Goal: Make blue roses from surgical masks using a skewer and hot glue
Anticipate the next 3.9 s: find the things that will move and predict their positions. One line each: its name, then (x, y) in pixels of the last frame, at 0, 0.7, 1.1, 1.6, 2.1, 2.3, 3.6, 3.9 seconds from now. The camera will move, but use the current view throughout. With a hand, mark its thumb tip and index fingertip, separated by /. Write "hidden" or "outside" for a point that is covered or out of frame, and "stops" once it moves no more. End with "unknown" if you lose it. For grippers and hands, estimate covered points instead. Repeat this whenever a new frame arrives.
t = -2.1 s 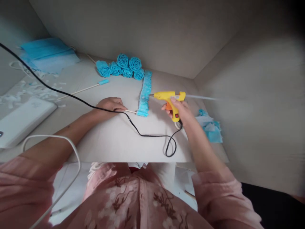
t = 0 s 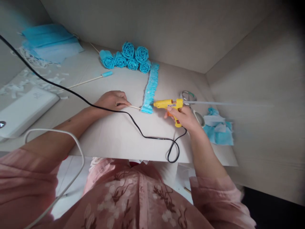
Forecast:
right hand: (167, 107)/(166, 117) (169, 105)/(168, 114) (168, 106)/(167, 115) (167, 105)/(166, 114) (168, 104)/(166, 113) (168, 104)/(166, 113) (172, 98)/(168, 110) (170, 100)/(165, 110)

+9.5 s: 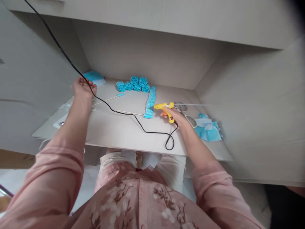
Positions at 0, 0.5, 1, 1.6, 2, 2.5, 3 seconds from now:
white power bank: (61, 122) (61, 122) (76, 115) (77, 114) (84, 111) stops
left hand: (79, 80)/(86, 78) (104, 88)/(107, 89) (83, 115)/(70, 105) (80, 116)/(76, 104) (93, 113)/(83, 103) (111, 101)/(111, 94) (113, 100)/(112, 97)

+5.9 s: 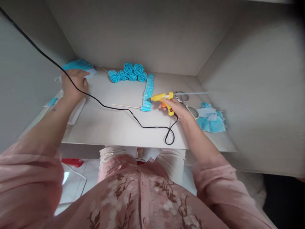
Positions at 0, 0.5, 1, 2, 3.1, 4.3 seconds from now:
left hand: (86, 78)/(87, 73) (129, 94)/(133, 95) (132, 102)/(133, 100) (129, 104)/(129, 108) stops
right hand: (161, 97)/(161, 105) (162, 95)/(161, 106) (161, 98)/(161, 108) (164, 98)/(164, 107) (161, 102)/(162, 110) (161, 103)/(163, 112)

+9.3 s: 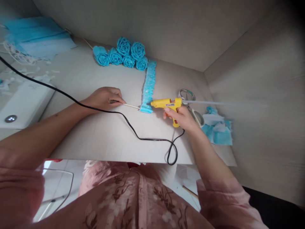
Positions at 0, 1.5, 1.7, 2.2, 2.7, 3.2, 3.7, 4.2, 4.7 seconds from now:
right hand: (164, 107)/(165, 118) (166, 108)/(170, 120) (166, 109)/(171, 120) (166, 111)/(170, 120) (166, 108)/(165, 116) (163, 108)/(165, 119) (163, 108)/(166, 119) (163, 109)/(167, 120) (162, 109)/(169, 120)

